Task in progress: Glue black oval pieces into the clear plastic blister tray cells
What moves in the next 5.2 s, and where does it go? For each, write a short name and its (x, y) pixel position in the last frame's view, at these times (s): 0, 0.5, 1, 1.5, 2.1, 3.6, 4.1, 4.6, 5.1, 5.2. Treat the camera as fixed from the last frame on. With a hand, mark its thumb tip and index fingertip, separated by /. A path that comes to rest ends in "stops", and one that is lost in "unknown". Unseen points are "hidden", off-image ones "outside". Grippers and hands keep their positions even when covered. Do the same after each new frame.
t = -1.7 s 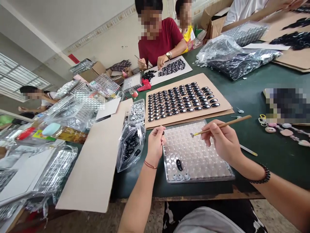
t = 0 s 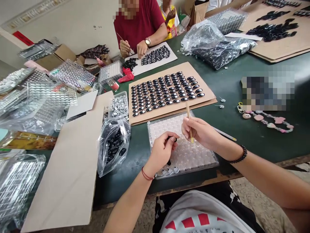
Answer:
wooden pick-up stick with yellow tip: (190, 123) (180, 128) (190, 84) (191, 67) (204, 88) (195, 129) (201, 126) (208, 123) (192, 134) (192, 135)
black oval piece: (171, 139) (172, 136) (186, 93) (188, 77) hidden hidden hidden hidden hidden hidden
black oval piece: (169, 162) (169, 162) (169, 162) (165, 155) (163, 138) (158, 141) (151, 140) (154, 135) (168, 137) (168, 136)
small silver rhinestone: hidden hidden hidden hidden hidden (169, 136) (172, 133) (176, 130) (171, 136) (170, 136)
left hand: (175, 137)/(178, 138) (175, 136)/(173, 128) (171, 154)/(173, 143) (170, 158)/(167, 155) (169, 138)/(170, 136) (160, 133)/(165, 136) (157, 132)/(159, 128) (161, 132)/(162, 133) (176, 140)/(174, 132) (176, 140)/(174, 132)
right hand: (184, 119)/(188, 132) (175, 139)/(172, 137) (186, 95)/(185, 95) (190, 76)/(190, 75) (196, 89)/(191, 103) (183, 133)/(182, 133) unknown

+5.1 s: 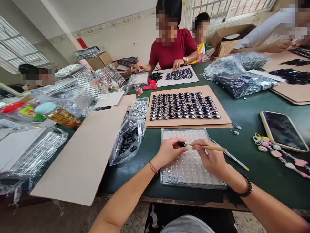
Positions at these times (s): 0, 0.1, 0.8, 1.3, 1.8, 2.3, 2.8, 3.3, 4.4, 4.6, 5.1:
wooden pick-up stick with yellow tip: (207, 147) (206, 148) (205, 150) (199, 154) (197, 137) (197, 134) (210, 87) (208, 87) (193, 163) (194, 144) (204, 145)
black oval piece: (182, 144) (181, 144) (182, 145) (180, 145) (184, 147) (195, 116) (202, 96) (207, 94) hidden hidden hidden
small silver rhinestone: hidden hidden hidden hidden hidden hidden hidden hidden (178, 168) (179, 150) (182, 142)
left hand: (188, 150)/(187, 143) (188, 149)/(187, 143) (189, 150)/(188, 144) (188, 148)/(188, 146) (192, 150)/(191, 145) (186, 149)/(188, 148) (172, 138)/(174, 138) (170, 138)/(171, 138) (178, 138)/(180, 140) (183, 144)/(181, 150) (179, 138)/(178, 147)
right hand: (197, 146)/(192, 147) (196, 147)/(192, 148) (194, 148)/(191, 150) (190, 152)/(187, 153) (189, 144)/(188, 141) (189, 144)/(189, 143) (202, 96)/(203, 96) (206, 93)/(207, 94) (181, 165)/(180, 170) (185, 148)/(183, 151) (193, 145)/(190, 146)

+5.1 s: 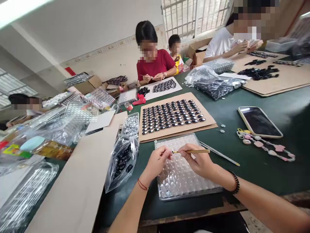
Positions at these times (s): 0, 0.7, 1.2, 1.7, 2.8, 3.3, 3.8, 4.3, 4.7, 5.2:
wooden pick-up stick with yellow tip: (192, 151) (192, 154) (201, 145) (194, 153) (196, 135) (198, 139) (191, 155) (190, 157) (189, 156) (183, 164)
black oval piece: hidden (128, 165) (148, 160) (171, 154) (130, 123) (165, 144) (171, 154) (172, 156) (172, 155) (170, 151)
small silver rhinestone: (172, 153) (178, 151) (183, 141) (176, 151) (181, 143) (182, 144) (174, 152) (175, 155) (174, 155) hidden
left hand: (169, 149)/(170, 158) (133, 164)/(131, 162) (170, 146)/(168, 144) (178, 155)/(176, 152) (136, 123)/(135, 121) (163, 140)/(163, 140) (178, 157)/(177, 152) (178, 158)/(178, 153) (178, 158)/(178, 153) (172, 150)/(175, 149)
right hand: (182, 154)/(180, 156) (185, 156)/(183, 157) (192, 145)/(188, 148) (186, 153)/(181, 155) (197, 130)/(188, 139) (195, 137)/(186, 143) (184, 157)/(179, 158) (183, 158)/(179, 160) (181, 157)/(178, 159) (177, 161)/(174, 160)

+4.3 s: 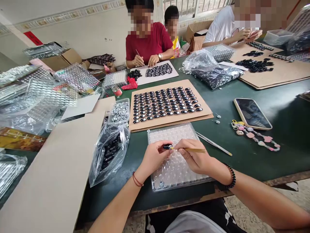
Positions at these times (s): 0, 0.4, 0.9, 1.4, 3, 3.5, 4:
wooden pick-up stick with yellow tip: (189, 150) (187, 149) (180, 156) (185, 130) (189, 82) (187, 78) (180, 124)
black oval piece: (167, 147) (167, 146) (165, 142) (161, 139) (187, 83) (188, 85) hidden
left hand: (174, 150)/(173, 144) (173, 150)/(173, 144) (167, 141)/(170, 140) (165, 139)/(164, 136) unknown
right hand: (180, 150)/(175, 153) (179, 149)/(175, 152) (173, 153)/(169, 152) (181, 128)/(179, 139) (188, 83)/(187, 83) (187, 81)/(187, 84) (176, 128)/(176, 132)

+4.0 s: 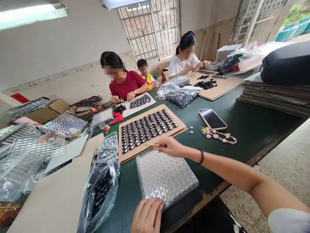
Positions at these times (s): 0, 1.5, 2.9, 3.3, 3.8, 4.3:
wooden pick-up stick with yellow tip: (159, 145) (169, 144) (166, 153) (165, 151) (169, 142) (172, 138)
small silver rhinestone: hidden (158, 163) (154, 165) (153, 167) (157, 152) (156, 154)
left hand: (158, 208)/(162, 203) (152, 162)/(149, 160) (148, 167)/(149, 166) (153, 167)/(152, 165) (153, 154)/(152, 152) (105, 150)/(104, 148)
right hand: (155, 150)/(158, 153) (165, 147)/(163, 156) (160, 156)/(160, 162) (161, 151)/(160, 159) (167, 140)/(164, 147) (168, 137)/(165, 144)

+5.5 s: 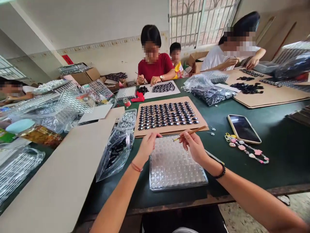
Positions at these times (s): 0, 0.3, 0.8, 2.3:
wooden pick-up stick with yellow tip: (190, 133) (191, 139) (189, 145) (181, 138)
black oval piece: (139, 147) (165, 147) (166, 149) (168, 146)
small silver rhinestone: (173, 140) (171, 145) (169, 146) hidden
left hand: (156, 135)/(159, 139) (171, 148)/(170, 147) (172, 150)/(171, 150) (169, 145)/(171, 146)
right hand: (185, 132)/(181, 137) (183, 140)/(178, 143) (179, 146)/(175, 148) (175, 138)/(177, 146)

